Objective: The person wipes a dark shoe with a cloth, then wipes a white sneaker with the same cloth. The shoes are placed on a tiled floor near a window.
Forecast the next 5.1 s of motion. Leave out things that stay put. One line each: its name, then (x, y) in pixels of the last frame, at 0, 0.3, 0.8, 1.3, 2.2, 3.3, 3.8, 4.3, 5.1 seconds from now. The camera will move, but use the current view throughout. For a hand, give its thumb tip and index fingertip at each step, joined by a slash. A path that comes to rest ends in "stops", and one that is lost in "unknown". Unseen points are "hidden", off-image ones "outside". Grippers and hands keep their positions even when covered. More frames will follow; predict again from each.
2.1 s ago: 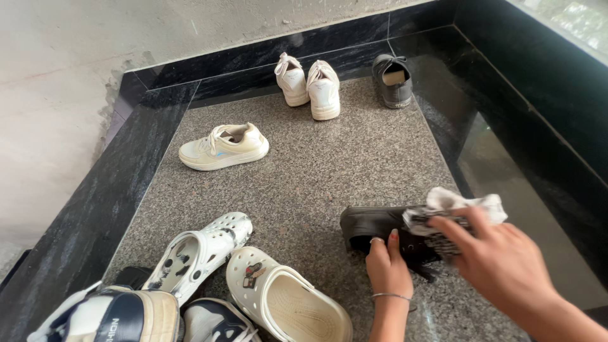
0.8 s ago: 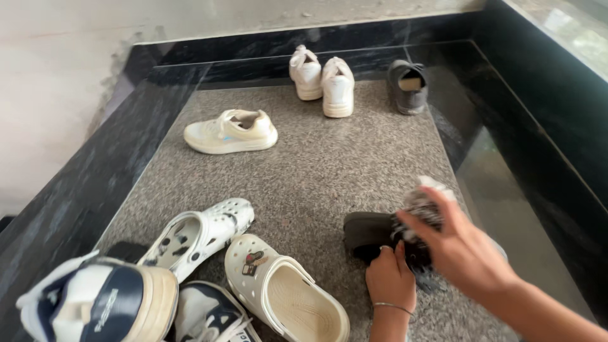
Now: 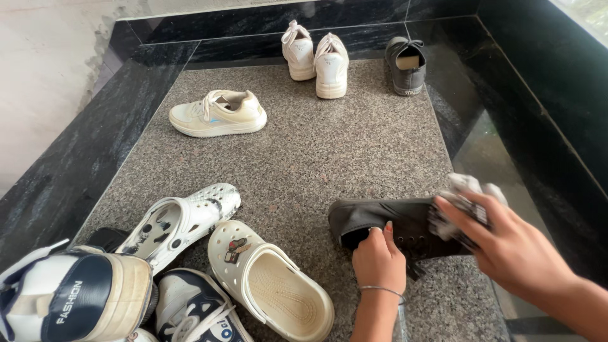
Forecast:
black lace-up shoe: (404, 227) (397, 237) (404, 231) (399, 244) (421, 229) (417, 236) (421, 229) (425, 228) (418, 226)
black-and-white patterned cloth: (465, 209) (396, 197) (456, 212) (397, 202) (450, 243) (452, 217) (440, 260) (450, 233) (450, 229)
left hand: (390, 225)/(388, 250) (386, 230)/(386, 249) (390, 224)/(386, 250) (381, 230)/(379, 242) (438, 282)/(377, 215) (429, 281)/(385, 220) (432, 283)/(384, 217) (433, 277)/(382, 208) (418, 258)/(403, 210)
right hand: (487, 238)/(439, 199) (413, 224)/(369, 191) (482, 240)/(424, 205) (422, 228)/(371, 198) (446, 253)/(442, 233) (477, 254)/(446, 221) (442, 276)/(442, 244) (452, 254)/(452, 223) (449, 224)/(442, 209)

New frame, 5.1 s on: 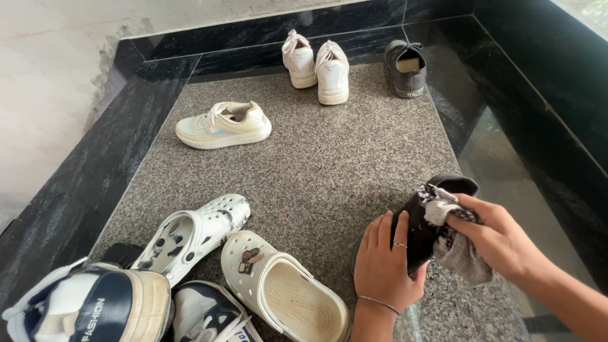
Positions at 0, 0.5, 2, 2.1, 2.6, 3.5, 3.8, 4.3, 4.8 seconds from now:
black lace-up shoe: (420, 229) (417, 230) (432, 247) (431, 265) (420, 251) (425, 254) (433, 258) (411, 255) (412, 254)
black-and-white patterned cloth: (452, 230) (455, 216) (435, 217) (432, 232) (428, 228) (440, 233) (473, 222) (428, 244) (431, 246)
left hand: (423, 262)/(403, 214) (420, 264)/(402, 216) (431, 282)/(409, 234) (418, 273)/(408, 245) (398, 246)/(392, 244) (423, 295)/(402, 240) (429, 298)/(406, 243) (389, 252)/(389, 241) (402, 267)/(390, 234)
right hand: (451, 225)/(443, 210) (464, 237)/(453, 208) (447, 241)/(448, 218) (444, 250)/(436, 229) (436, 257)/(433, 228) (445, 250)/(449, 225) (491, 244)/(452, 208) (459, 262)/(437, 231) (432, 250)/(428, 229)

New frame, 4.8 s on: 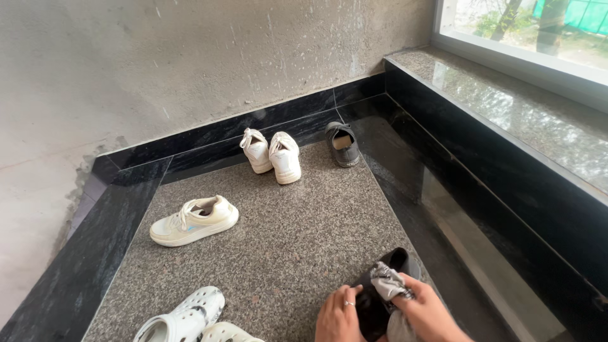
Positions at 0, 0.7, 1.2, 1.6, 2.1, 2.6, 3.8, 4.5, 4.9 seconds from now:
black lace-up shoe: (376, 299) (373, 267) (368, 274) (368, 272) (390, 274) (392, 295) (382, 147) (429, 65) (368, 49)
black-and-white patterned cloth: (390, 289) (395, 234) (381, 258) (380, 242) (405, 231) (440, 290) (337, 93) (417, 26) outside
left hand: (370, 313)/(355, 284) (387, 287)/(357, 282) (380, 291)/(367, 291) (381, 294)/(368, 299) (401, 312)/(363, 284) (399, 281)/(373, 262) (354, 121)/(358, 138) outside/(394, 57) outside/(346, 11)
right hand: (391, 293)/(386, 273) (396, 246)/(394, 235) (387, 275)/(383, 252) (382, 254)/(382, 242) (404, 231)/(405, 225) (443, 273)/(438, 276) (349, 89)/(354, 94) (410, 0)/(411, 41) outside

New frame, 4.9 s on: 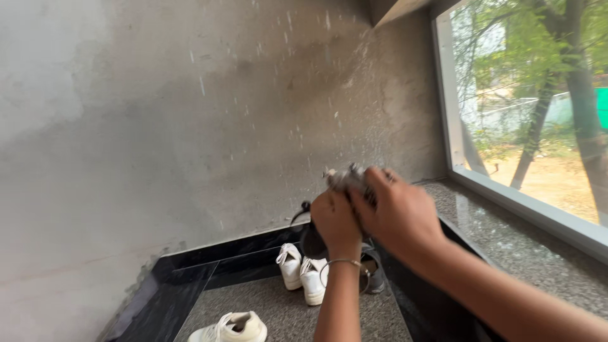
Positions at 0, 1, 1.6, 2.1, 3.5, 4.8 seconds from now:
black lace-up shoe: (359, 228) (379, 238) (379, 234) (373, 227) (367, 219) (330, 203)
black-and-white patterned cloth: (351, 181) (367, 178) (353, 166) (376, 175) (409, 185) (377, 234)
left hand: (333, 180)/(346, 204) (381, 163)/(378, 217) (403, 157)/(397, 208) (357, 167)/(359, 217) (415, 213)/(398, 217) (295, 167)/(336, 196)
right hand: (355, 196)/(371, 189) (373, 191)/(366, 201) (379, 168)/(376, 183) (373, 175)/(380, 198) (403, 205)/(414, 216) (359, 223)/(370, 242)

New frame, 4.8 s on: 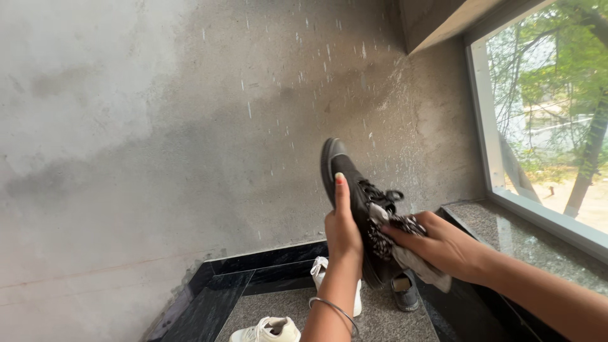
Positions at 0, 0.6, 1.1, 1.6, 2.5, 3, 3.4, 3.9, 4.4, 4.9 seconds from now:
black lace-up shoe: (363, 211) (369, 209) (375, 240) (372, 226) (396, 247) (410, 227) (404, 229) (396, 235) (402, 240) (409, 238)
black-and-white patterned cloth: (403, 239) (400, 223) (422, 245) (447, 276) (372, 183) (403, 139) (381, 159) (400, 176) (386, 167) (407, 171)
left hand: (336, 181)/(368, 206) (342, 175)/(371, 212) (349, 184)/(371, 196) (343, 186)/(363, 201) (359, 191)/(379, 185) (370, 174)/(374, 178) (365, 181)/(389, 178) (349, 185)/(375, 177) (386, 185)/(366, 185) (407, 195)/(368, 183)
right hand: (387, 229)/(397, 246) (395, 202)/(389, 234) (437, 264)/(394, 246) (448, 280)/(413, 245) (394, 207)/(382, 173) (401, 138)/(410, 132) (403, 187)/(400, 145) (405, 188)/(400, 165) (401, 187)/(401, 147) (422, 194)/(424, 162)

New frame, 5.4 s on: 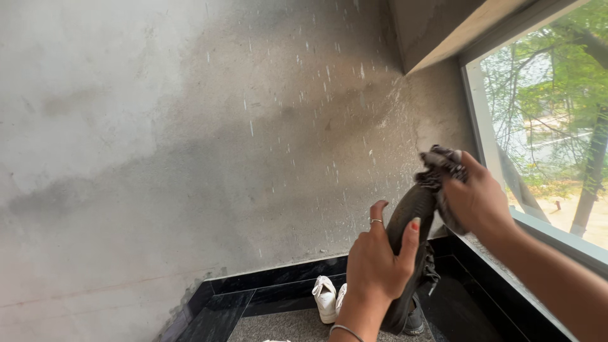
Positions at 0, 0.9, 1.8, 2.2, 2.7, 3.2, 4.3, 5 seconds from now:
black lace-up shoe: (414, 252) (424, 270) (362, 227) (326, 220) (352, 231) (352, 209) (344, 228) (397, 242)
black-and-white patterned cloth: (443, 176) (446, 164) (380, 186) (379, 216) (364, 211) (365, 208) (385, 271) (384, 198)
left hand: (416, 221)/(385, 206) (378, 219)/(386, 216) (305, 199)/(345, 183) (276, 209)/(311, 187) (296, 201)/(321, 192) (307, 183)/(316, 194) (299, 199)/(308, 218) (375, 195)/(358, 194)
right hand: (446, 179)/(445, 167) (446, 160)/(446, 155) (380, 193)/(372, 174) (377, 226)/(364, 195) (368, 217)/(357, 199) (369, 215)/(366, 196) (410, 287)/(384, 243) (412, 207)/(404, 185)

